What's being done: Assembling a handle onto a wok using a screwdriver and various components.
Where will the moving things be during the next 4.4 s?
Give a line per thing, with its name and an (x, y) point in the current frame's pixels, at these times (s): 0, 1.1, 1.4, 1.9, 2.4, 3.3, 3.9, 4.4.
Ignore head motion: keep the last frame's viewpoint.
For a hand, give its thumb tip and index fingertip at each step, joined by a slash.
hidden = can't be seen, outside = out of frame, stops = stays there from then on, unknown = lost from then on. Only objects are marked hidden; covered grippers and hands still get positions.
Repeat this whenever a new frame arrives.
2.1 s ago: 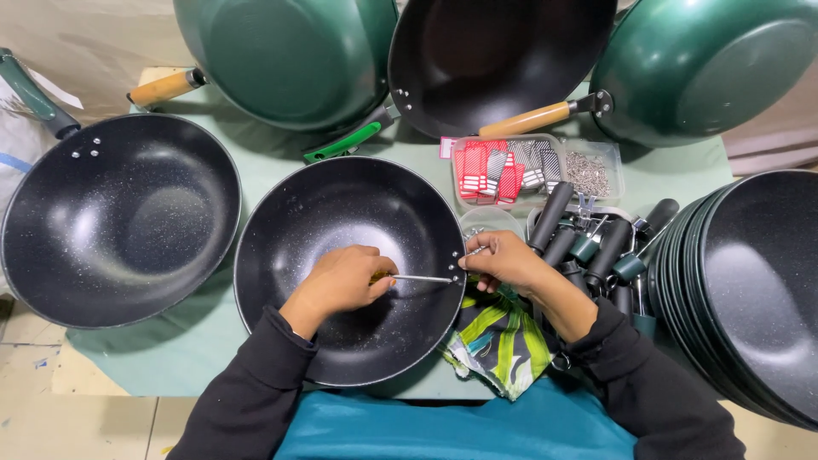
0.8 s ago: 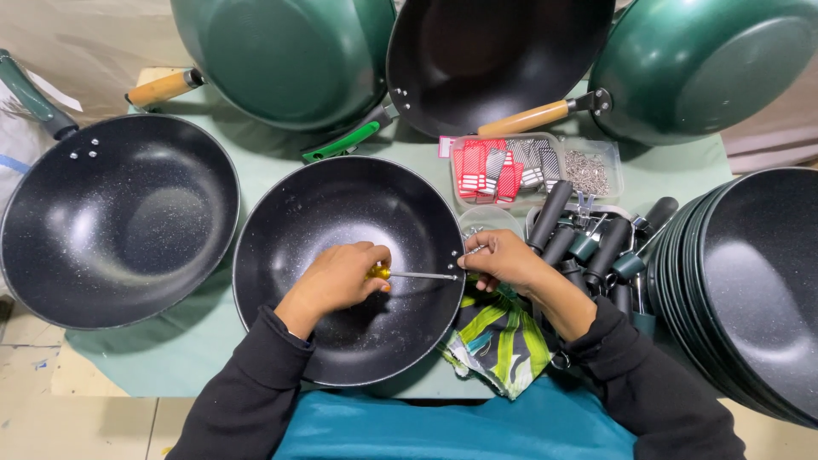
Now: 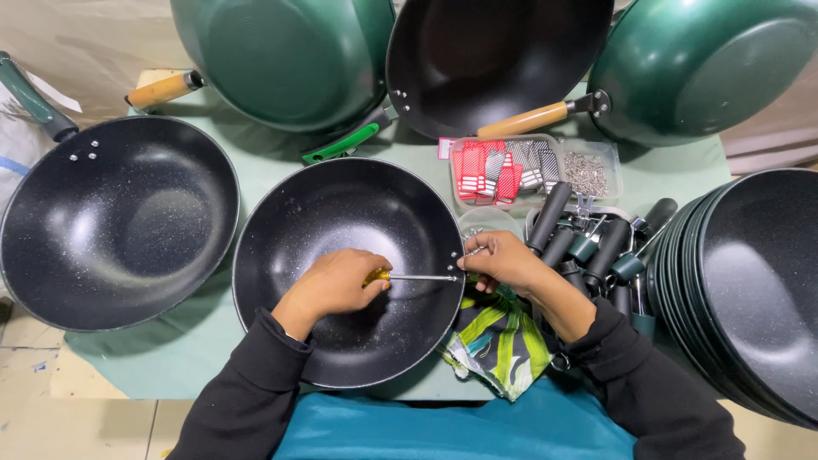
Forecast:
yellow-handled screwdriver: (396, 276) (397, 277) (397, 277) (397, 276) (397, 277) (469, 252) (526, 261) (650, 287)
small metal wrench: (476, 250) (476, 251) (475, 251) (475, 250) (475, 250) (478, 253) (528, 238) (616, 235)
left hand: (383, 285)/(385, 272) (389, 280)/(390, 275) (387, 290)/(391, 272) (384, 291)/(390, 271) (383, 290)/(389, 271) (448, 258)/(453, 248) (519, 238)/(511, 224) (635, 266)/(634, 250)
right hand: (461, 265)/(461, 259) (463, 265)/(462, 259) (463, 265)/(463, 259) (462, 265)/(462, 259) (463, 265)/(461, 258) (472, 261)/(465, 257) (521, 238)/(511, 224) (639, 250)/(628, 244)

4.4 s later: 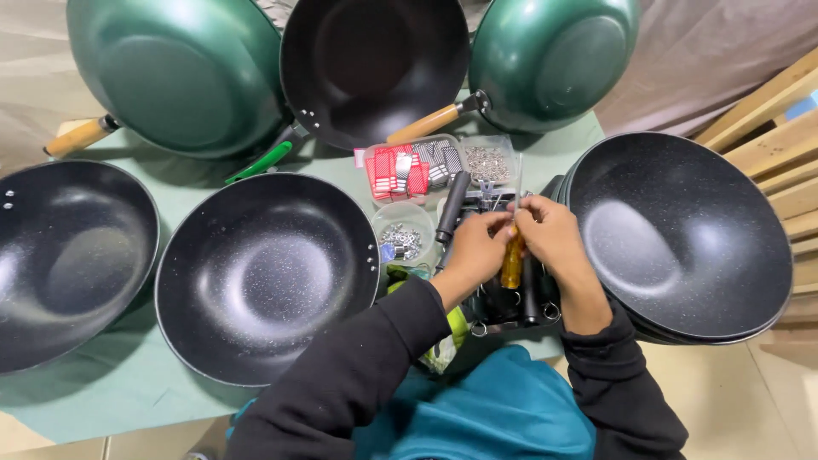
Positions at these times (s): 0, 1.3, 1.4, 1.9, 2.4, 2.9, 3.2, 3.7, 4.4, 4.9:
black cylindrical wok handle: (452, 206) (448, 213) (446, 215) (455, 209) (437, 209) (435, 204) (435, 196) (448, 191) (435, 208) (451, 239)
left hand: (518, 228)/(517, 215) (398, 213)/(403, 198) (381, 222)/(383, 205) (397, 257)/(396, 228) (401, 257)/(397, 242) (400, 260)/(395, 245) stops
right hand: (518, 213)/(510, 211) (457, 200)/(448, 201) (450, 198)/(445, 204) (464, 193)/(454, 195) (429, 215)/(418, 195) (415, 207)/(419, 190) (417, 211)/(424, 183) (442, 191)/(442, 172) (421, 221)/(425, 197) (441, 253)/(429, 233)

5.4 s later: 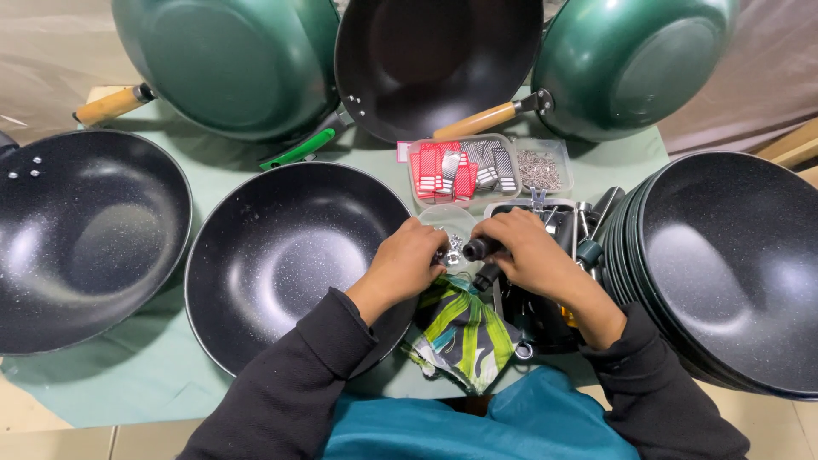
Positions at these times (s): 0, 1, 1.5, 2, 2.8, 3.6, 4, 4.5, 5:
black cylindrical wok handle: (495, 243) (489, 258) stops
right hand: (486, 261)/(477, 236) (474, 267)/(472, 249) (475, 273)/(469, 252) stops

